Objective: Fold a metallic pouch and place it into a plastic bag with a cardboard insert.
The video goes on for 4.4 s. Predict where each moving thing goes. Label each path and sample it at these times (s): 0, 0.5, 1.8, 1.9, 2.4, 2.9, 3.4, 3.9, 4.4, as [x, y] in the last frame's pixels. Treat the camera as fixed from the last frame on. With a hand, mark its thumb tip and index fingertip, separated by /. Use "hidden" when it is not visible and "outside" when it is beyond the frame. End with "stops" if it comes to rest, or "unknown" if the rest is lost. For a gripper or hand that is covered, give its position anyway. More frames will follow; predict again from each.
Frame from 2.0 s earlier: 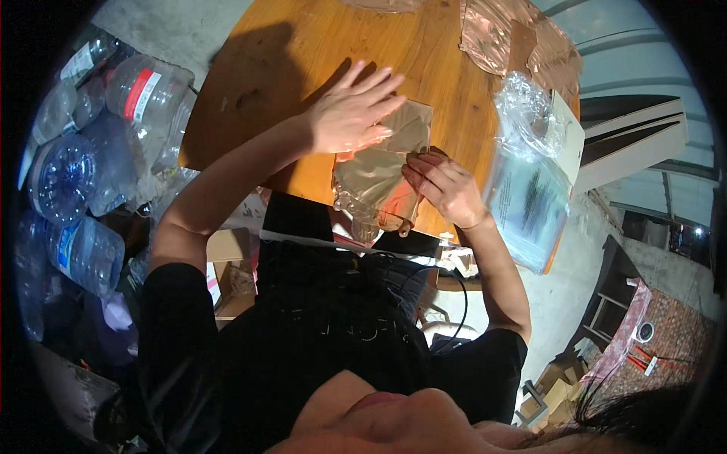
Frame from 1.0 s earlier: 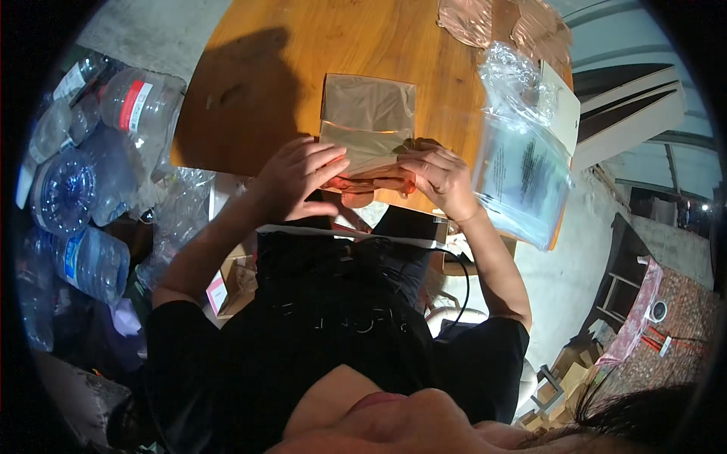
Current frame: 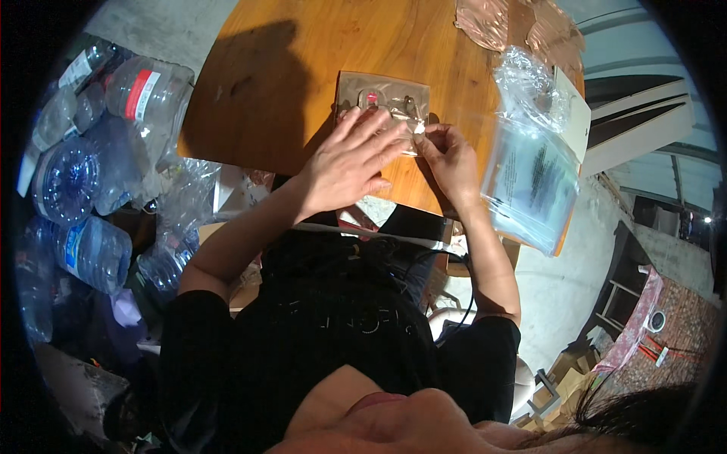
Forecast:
rose-gold foil pouch: [384, 111] [384, 110] [387, 136] [392, 136] [393, 139] [394, 139] [384, 135] [375, 140] [377, 139]
left hand: [382, 184]/[405, 143] [382, 177]/[390, 140] [382, 117]/[382, 82] [390, 158]/[393, 112] [395, 177]/[397, 124] unknown
right hand: [417, 137]/[426, 133] [408, 171]/[402, 148] [419, 108]/[415, 103] [419, 107]/[415, 103] [419, 111]/[412, 108] [435, 109]/[430, 111] [396, 143]/[403, 101] unknown

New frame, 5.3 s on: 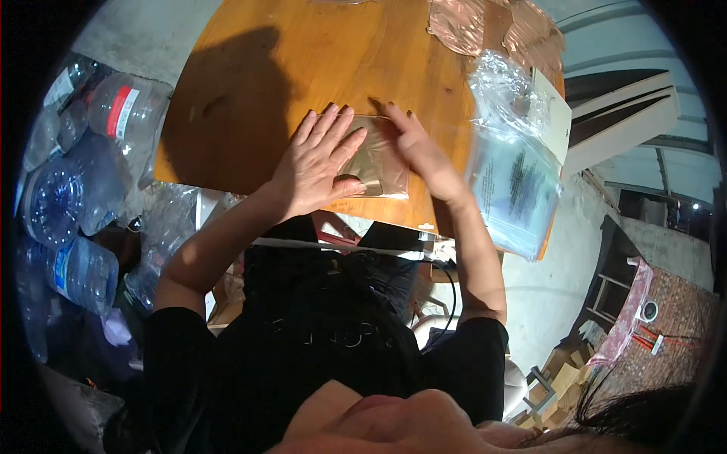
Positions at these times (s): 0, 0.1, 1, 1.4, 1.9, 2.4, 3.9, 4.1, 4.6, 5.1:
rose-gold foil pouch: [370, 155] [373, 155] [371, 154] [363, 140] [369, 143] [367, 146] [283, 103] [273, 101] [283, 69] [321, 80]
cream cardboard insert: [553, 113] [553, 113] [553, 113] [553, 113] [553, 113] [553, 113] [546, 111] [581, 131] [377, 133] [400, 117]
left hand: [358, 183]/[362, 130] [358, 183]/[364, 130] [359, 183]/[358, 126] [344, 122]/[306, 75] [353, 100]/[358, 100] [332, 82]/[339, 75] [260, 106]/[269, 94] [252, 107]/[261, 94] [249, 64]/[260, 62] [300, 80]/[305, 79]
right hand: [395, 143]/[388, 110] [445, 118]/[420, 100] [395, 118]/[407, 108] [403, 120]/[402, 120] [417, 120]/[410, 120] [409, 132]/[402, 129] [539, 143]/[541, 143] [592, 163]/[588, 159] [435, 166]/[427, 155] [410, 179]/[403, 160]

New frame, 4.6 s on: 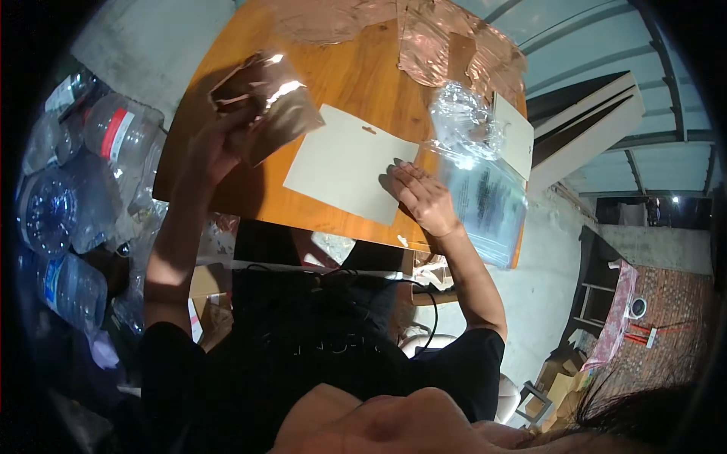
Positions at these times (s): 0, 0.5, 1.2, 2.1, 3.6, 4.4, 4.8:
rose-gold foil pouch: [267, 106] [300, 117] [324, 137] [337, 149] [334, 155] [341, 153] [348, 158]
cream cardboard insert: [350, 163] [370, 148] [367, 147] [334, 157] stops
left hand: [237, 100]/[247, 99] [281, 116]/[285, 115] [313, 126]/[313, 125] [334, 136]/[333, 137] [343, 169]/[359, 139] [322, 170]/[348, 147] [328, 168]/[351, 143]
right hand: [404, 190]/[396, 180] [382, 204]/[375, 187] [400, 146]/[395, 145] [336, 193]/[387, 149] [327, 187]/[379, 151] [352, 179]/[388, 145] [429, 196]/[436, 175]

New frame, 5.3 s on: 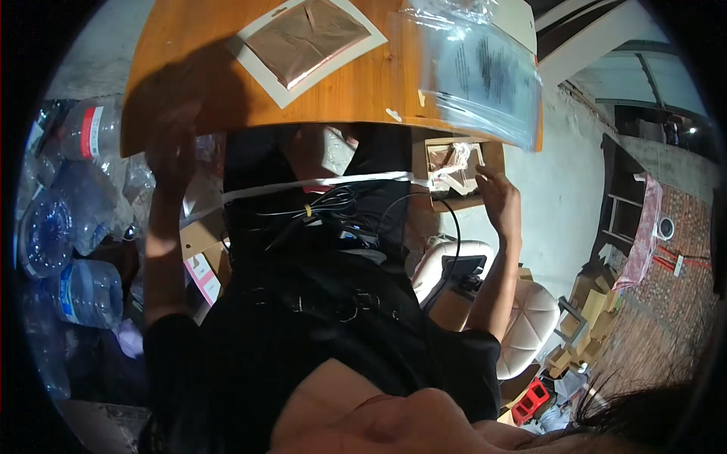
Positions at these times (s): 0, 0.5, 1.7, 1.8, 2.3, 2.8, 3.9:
bundle of white ribbons: [324, 182] [329, 184] [322, 163] [324, 162] [336, 162] [343, 164] [354, 172]
left hand: [189, 127]/[193, 109] [253, 196]/[253, 181] [239, 164]/[236, 155] [248, 160]/[247, 149] [268, 172]/[275, 156] [283, 173]/[291, 157] [302, 184]/[310, 167]
right hand: [482, 178]/[481, 166] [410, 175]/[410, 172] [413, 152]/[409, 151] [415, 148]/[412, 146] [406, 148]/[403, 142] [411, 153]/[408, 148] [422, 158]/[420, 158]

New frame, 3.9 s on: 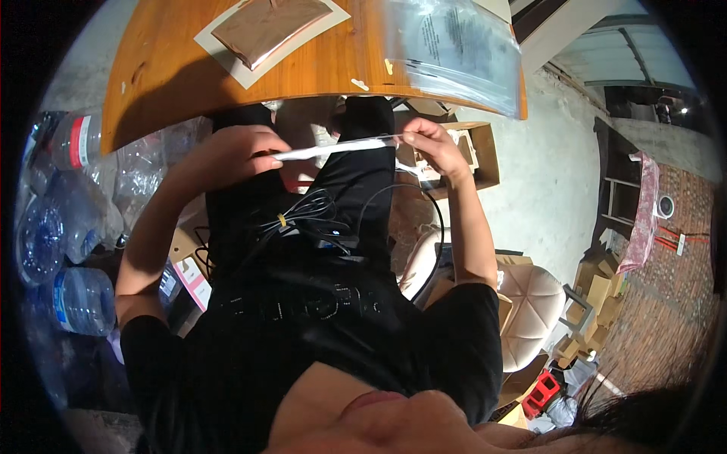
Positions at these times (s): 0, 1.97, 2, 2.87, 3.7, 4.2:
bundle of white ribbons: [324, 150] [289, 158] stops
single white ribbon: [381, 138] outside outside [326, 58] [314, 106] hidden
left hand: [273, 168]/[282, 151] outside outside [317, 83]/[346, 61] [310, 119]/[317, 108] outside
right hand: [400, 137]/[398, 138] outside outside [348, 96]/[339, 90] [328, 77]/[323, 78] [333, 137]/[333, 130]

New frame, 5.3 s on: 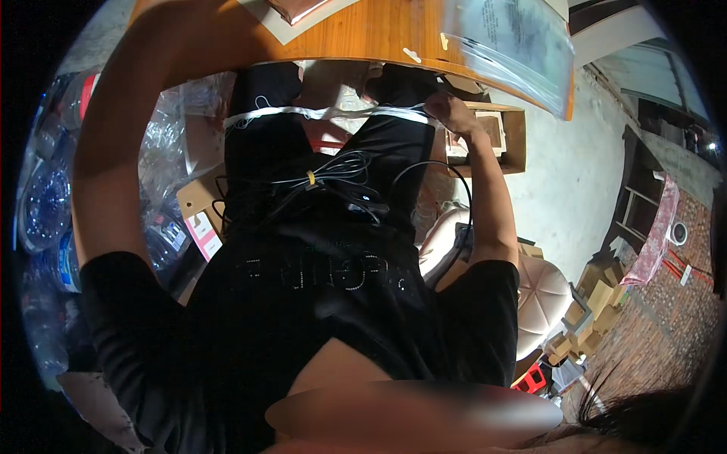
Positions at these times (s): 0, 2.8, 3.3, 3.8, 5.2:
single white ribbon: hidden [369, 68] [388, 111] [408, 58] hidden
right hand: [428, 110]/[426, 106] outside outside outside [421, 129]/[422, 125]

